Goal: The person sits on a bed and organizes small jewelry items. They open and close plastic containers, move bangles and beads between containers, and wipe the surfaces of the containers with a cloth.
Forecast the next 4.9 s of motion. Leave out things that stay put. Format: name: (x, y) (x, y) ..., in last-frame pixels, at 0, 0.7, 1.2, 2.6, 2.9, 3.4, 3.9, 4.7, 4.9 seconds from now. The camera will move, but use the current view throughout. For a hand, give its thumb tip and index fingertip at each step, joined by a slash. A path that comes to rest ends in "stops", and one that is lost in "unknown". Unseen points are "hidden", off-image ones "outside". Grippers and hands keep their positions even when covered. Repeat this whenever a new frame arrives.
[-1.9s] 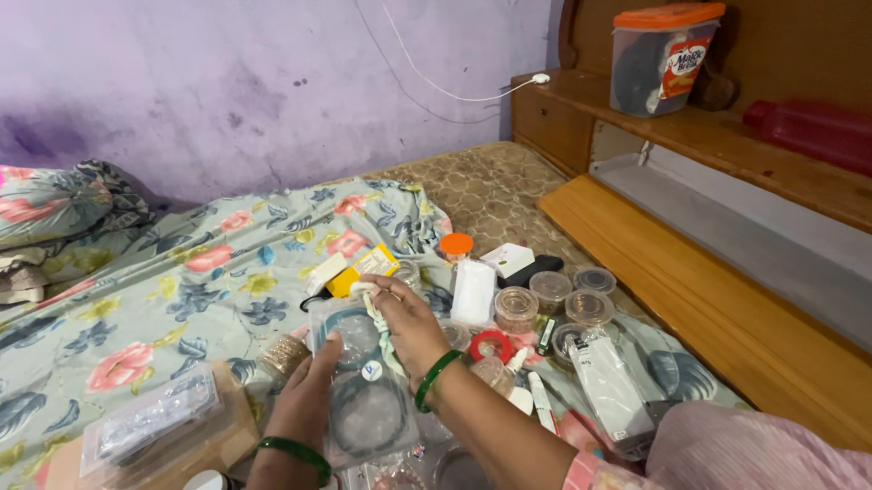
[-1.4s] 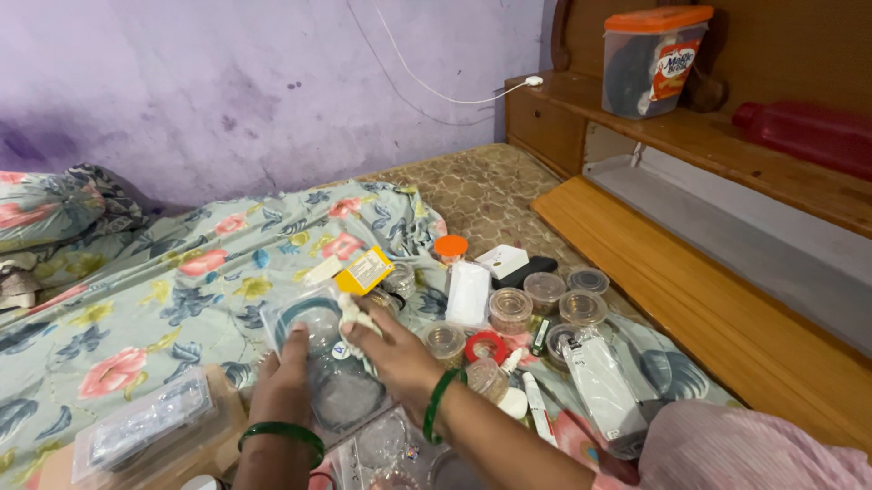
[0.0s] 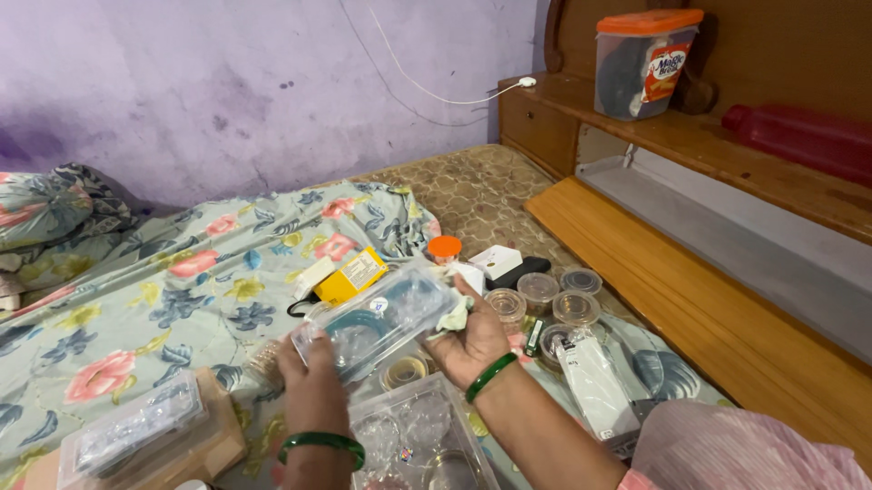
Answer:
pale wiping cloth: (454, 306) (461, 275) (445, 351) (293, 384) (295, 388) (301, 380) (314, 366) (304, 291) (308, 292)
clear rectangular box with teal bangles: (377, 321) (395, 327) (407, 414) (418, 402) stops
round clear container of gold bangles: (266, 365) (266, 365) (266, 365) (266, 365) (275, 364) (276, 365) (283, 373) (294, 337) (292, 334)
left hand: (316, 345)/(302, 336) (332, 358)/(344, 358) (352, 411)/(350, 408) (287, 406)/(266, 357) (284, 396)/(272, 355) (286, 396)/(288, 353) (310, 378)/(277, 369) (295, 326)/(283, 357) (305, 317)/(281, 336)
right hand: (457, 278)/(438, 273) (471, 265)/(438, 256) (439, 329)/(435, 338) (309, 410)/(289, 363) (313, 410)/(292, 367) (316, 403)/(293, 359) (325, 384)/(307, 341) (310, 322)/(302, 283) (327, 306)/(319, 275)

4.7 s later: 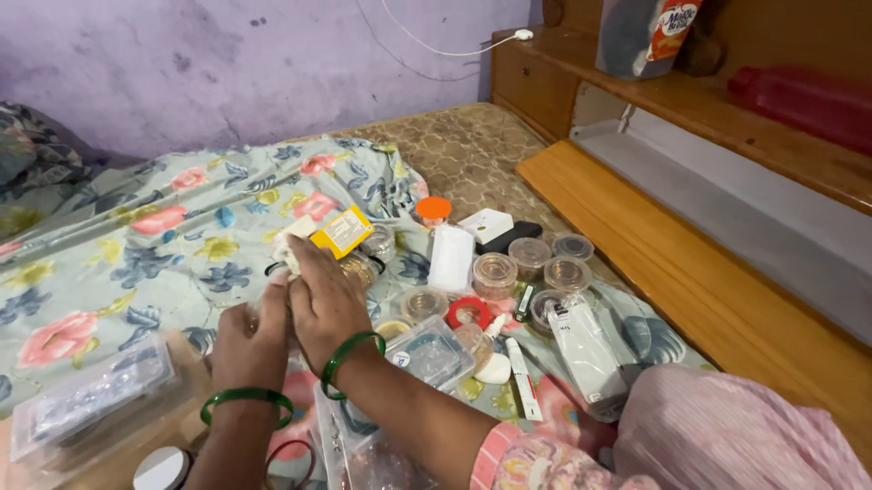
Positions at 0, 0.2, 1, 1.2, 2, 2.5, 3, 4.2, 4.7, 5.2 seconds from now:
pale wiping cloth: (287, 248) (292, 248) (250, 273) (237, 280) (278, 223) (311, 252) (313, 250) (368, 353) (353, 369) (354, 348)
round clear container of gold bangles: (277, 297) (275, 293) (279, 302) (275, 325) (247, 281) (279, 277) (289, 283) (323, 317) (313, 334) (317, 331)
left hand: (277, 286)/(265, 318) (289, 275)/(262, 296) (280, 307)/(250, 306) (271, 304)/(260, 298) (188, 234)/(242, 273) (207, 264)/(268, 297) (211, 256)/(278, 281) (306, 260)/(295, 271) (257, 305)/(276, 306) (290, 299)/(293, 304)
right hand: (295, 281)/(285, 239) (313, 263)/(304, 230) (325, 242)/(314, 243) (256, 245)/(234, 259) (250, 222)/(252, 216) (293, 257)/(313, 246) (284, 254)/(298, 242) (344, 272)/(310, 286) (357, 280)/(312, 294) (365, 282)/(365, 318)

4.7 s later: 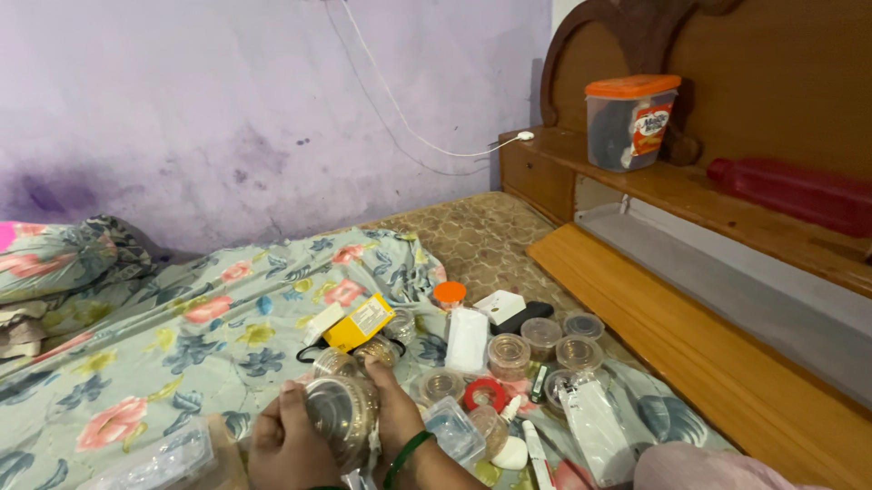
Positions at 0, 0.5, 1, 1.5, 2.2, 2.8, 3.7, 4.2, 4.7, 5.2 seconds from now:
pale wiping cloth: (371, 449) (372, 429) (374, 411) (375, 395) (340, 407) hidden hidden hidden (265, 377) (296, 351)
round clear container of gold bangles: (335, 415) (333, 413) (309, 416) (328, 390) (324, 436) (342, 439) stops
shallow round clear bangle container: hidden hidden hidden (299, 395) (299, 395) (299, 395) (285, 399) (254, 407) (267, 399) (284, 389)
left hand: (289, 388)/(305, 388) (317, 382)/(319, 387) (269, 419)/(280, 418) (274, 432)/(282, 429) (275, 435)/(310, 421) (258, 427)/(296, 412) (257, 429)/(285, 428) (253, 413)/(277, 416) (277, 391)/(294, 368) (305, 370)/(316, 376)
right hand: (375, 363)/(335, 377) (382, 364)/(383, 399) (314, 424)/(348, 392) (341, 391)/(370, 383) (333, 432)/(353, 402) (340, 409)/(323, 396) (315, 422)/(291, 414) (293, 427)/(269, 427) (283, 378)/(270, 362) (314, 332)/(316, 331)

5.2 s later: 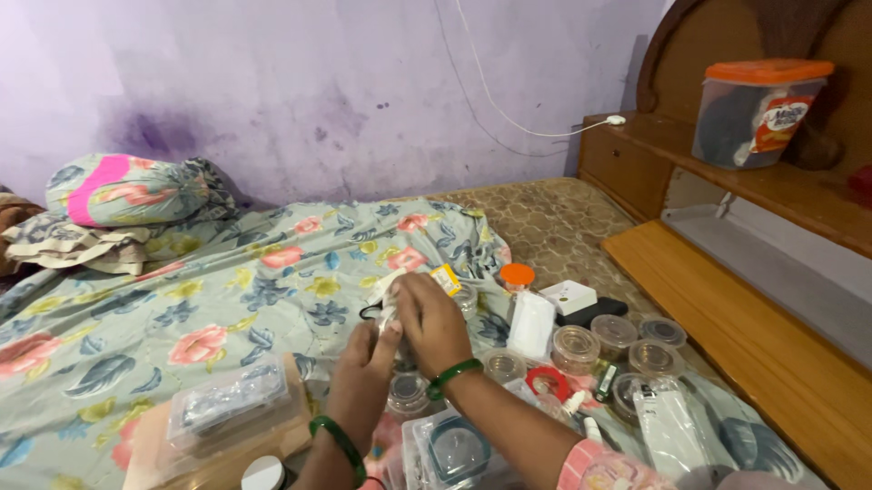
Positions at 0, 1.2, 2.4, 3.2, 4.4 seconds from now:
pale wiping cloth: (388, 306) (396, 367) (374, 347) (394, 323) (428, 370)
shallow round clear bangle container: (386, 340) (389, 337) (353, 354) (387, 344) (422, 350)
left hand: (395, 326)/(401, 334) (373, 312)/(391, 306) (333, 325)/(354, 332) (367, 317)/(375, 316) (347, 373)/(363, 365)
right hand: (408, 291)/(408, 291) (391, 302)/(374, 295) (367, 343)/(362, 344) (420, 284)/(406, 299) (424, 357)/(448, 332)

